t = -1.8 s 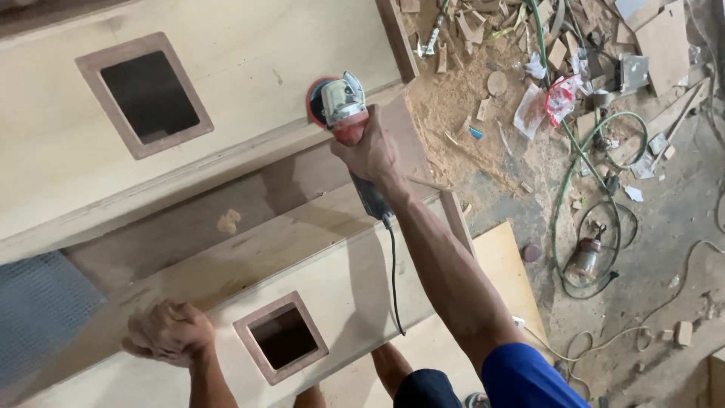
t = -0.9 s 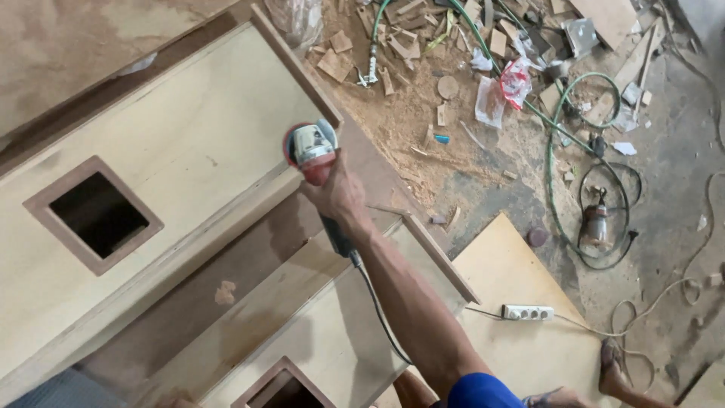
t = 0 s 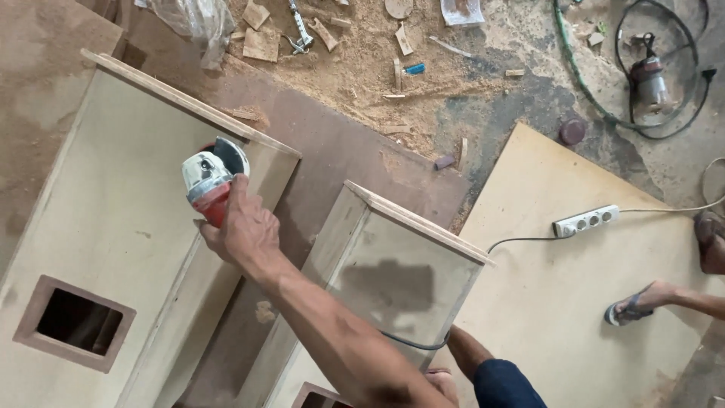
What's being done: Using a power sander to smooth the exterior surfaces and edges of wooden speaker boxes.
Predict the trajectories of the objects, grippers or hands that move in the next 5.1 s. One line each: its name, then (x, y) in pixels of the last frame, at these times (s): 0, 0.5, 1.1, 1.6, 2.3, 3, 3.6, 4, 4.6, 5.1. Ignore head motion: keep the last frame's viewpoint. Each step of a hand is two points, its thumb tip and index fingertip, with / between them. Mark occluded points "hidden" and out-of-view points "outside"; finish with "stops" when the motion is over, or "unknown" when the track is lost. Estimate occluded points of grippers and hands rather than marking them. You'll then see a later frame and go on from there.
red and black corded disc sander: (215, 204) (238, 201) (185, 273) (235, 199) (205, 268) outside outside outside outside (136, 295)
right hand: (199, 227)/(234, 188) (223, 220)/(256, 171) (180, 296)/(190, 233) (223, 219)/(244, 177) (194, 292)/(212, 254) outside outside outside outside (137, 316)/(133, 277)

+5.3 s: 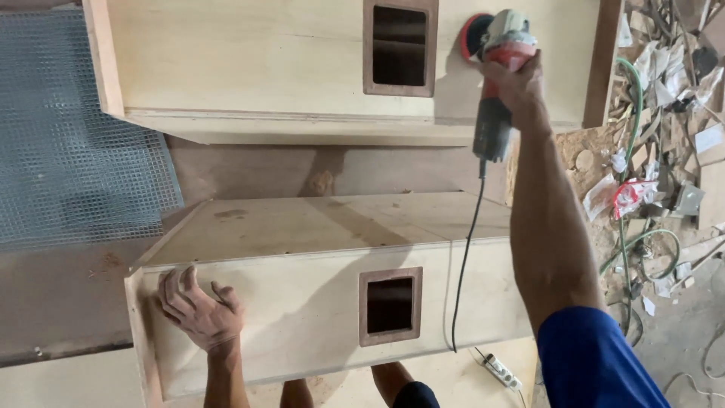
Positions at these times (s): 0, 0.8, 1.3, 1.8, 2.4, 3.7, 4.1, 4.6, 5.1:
red and black corded disc sander: (506, 60) outside (214, 32) outside outside outside outside outside outside
right hand: (481, 66)/(502, 51) outside (192, 55)/(229, 21) (138, 3)/outside outside outside outside outside outside

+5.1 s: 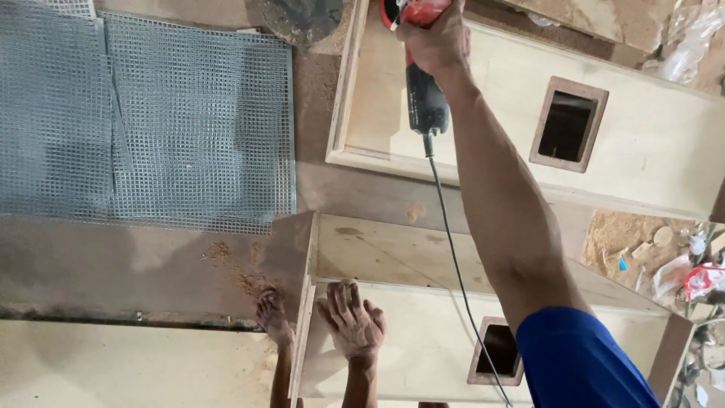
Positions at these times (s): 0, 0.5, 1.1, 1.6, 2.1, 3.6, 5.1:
red and black corded disc sander: (423, 17) (450, 26) (552, 58) (580, 58) (499, 39) (591, 64) (427, 22)
left hand: (367, 303)/(353, 284) (364, 302)/(353, 282) (370, 306)/(357, 287) (371, 305)/(360, 288) (370, 304)/(357, 283) (421, 260)/(415, 261) (426, 260)/(417, 265)
right hand: (401, 29)/(438, 2) (426, 41)/(461, 14) (527, 66)/(555, 56) (548, 67)/(577, 46) (475, 54)/(508, 33) (573, 70)/(596, 62) (410, 34)/(437, 3)

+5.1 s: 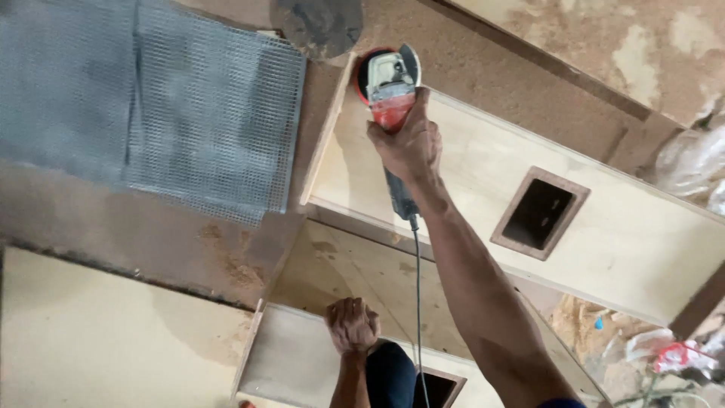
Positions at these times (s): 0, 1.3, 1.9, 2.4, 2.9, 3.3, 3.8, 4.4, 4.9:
red and black corded disc sander: (393, 113) (719, 268) (565, 193) (701, 249) (545, 201) (684, 241) outside outside outside
left hand: (369, 310)/(361, 311) (430, 230)/(400, 243) (427, 226)/(398, 239) (428, 233)/(404, 238) (434, 237)/(412, 241) (413, 225)/(389, 237) (469, 271)/(472, 279) (402, 263)/(396, 249) (384, 257)/(375, 238)
right hand: (372, 124)/(409, 95) (702, 257)/outside (552, 202)/(578, 186) (676, 239)/(710, 239) (535, 205)/(557, 188) (662, 235)/(688, 234) outside outside outside

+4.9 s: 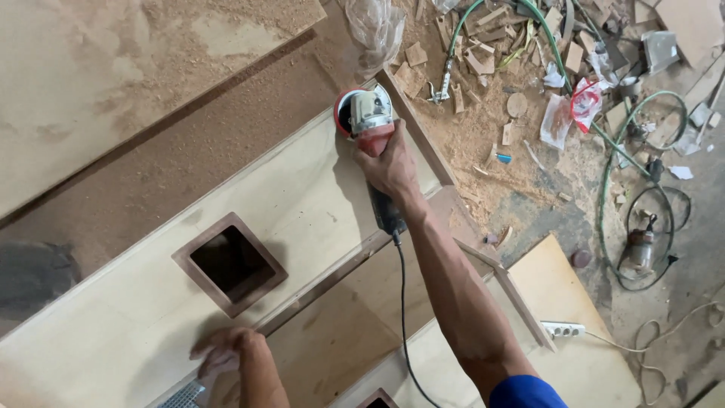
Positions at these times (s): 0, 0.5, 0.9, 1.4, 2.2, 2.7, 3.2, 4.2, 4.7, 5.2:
red and black corded disc sander: (375, 141) (369, 143) (294, 183) (333, 168) (302, 182) (283, 207) (329, 157) (82, 331) (33, 370) (203, 237)
left hand: (234, 378)/(209, 378) (224, 376)/(211, 376) (209, 357)/(207, 373) (199, 352)/(209, 376) (219, 343)/(218, 372) (210, 346)/(217, 360) outside outside outside outside
right hand: (356, 152)/(380, 135) (349, 154)/(375, 131) (274, 204)/(297, 170) (310, 184)/(337, 148) (280, 197)/(307, 169) (266, 225)/(289, 194) (318, 174)/(325, 157) (75, 356)/(91, 312) (27, 394)/(33, 348) (188, 257)/(213, 223)

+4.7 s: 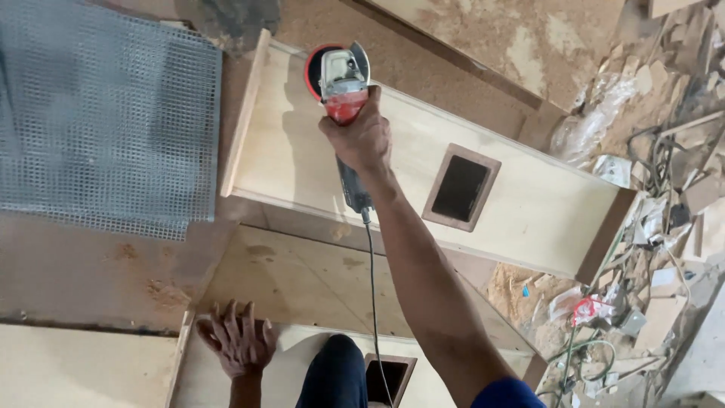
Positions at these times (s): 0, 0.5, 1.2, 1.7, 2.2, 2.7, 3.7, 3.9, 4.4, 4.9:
red and black corded disc sander: (347, 109) (509, 164) (522, 252) (589, 233) (512, 287) (398, 259) (541, 180) (568, 195) (487, 160) (591, 209)
left hand: (265, 321)/(251, 305) (270, 319)/(254, 307) (277, 317)/(262, 308) (294, 319)/(273, 307) (261, 316)/(252, 306) (265, 316)/(250, 306) (283, 314)/(270, 304) (282, 316)/(263, 303) (275, 319)/(256, 305) (283, 310)/(265, 299)
right hand: (327, 118)/(359, 96) (493, 165)/(516, 162) (506, 250)/(528, 245) (579, 232)/(592, 224) (496, 284)/(516, 276) (383, 263)/(406, 238) (526, 181)/(548, 173) (552, 195)/(570, 187) (473, 163)/(497, 149) (578, 209)/(587, 201)

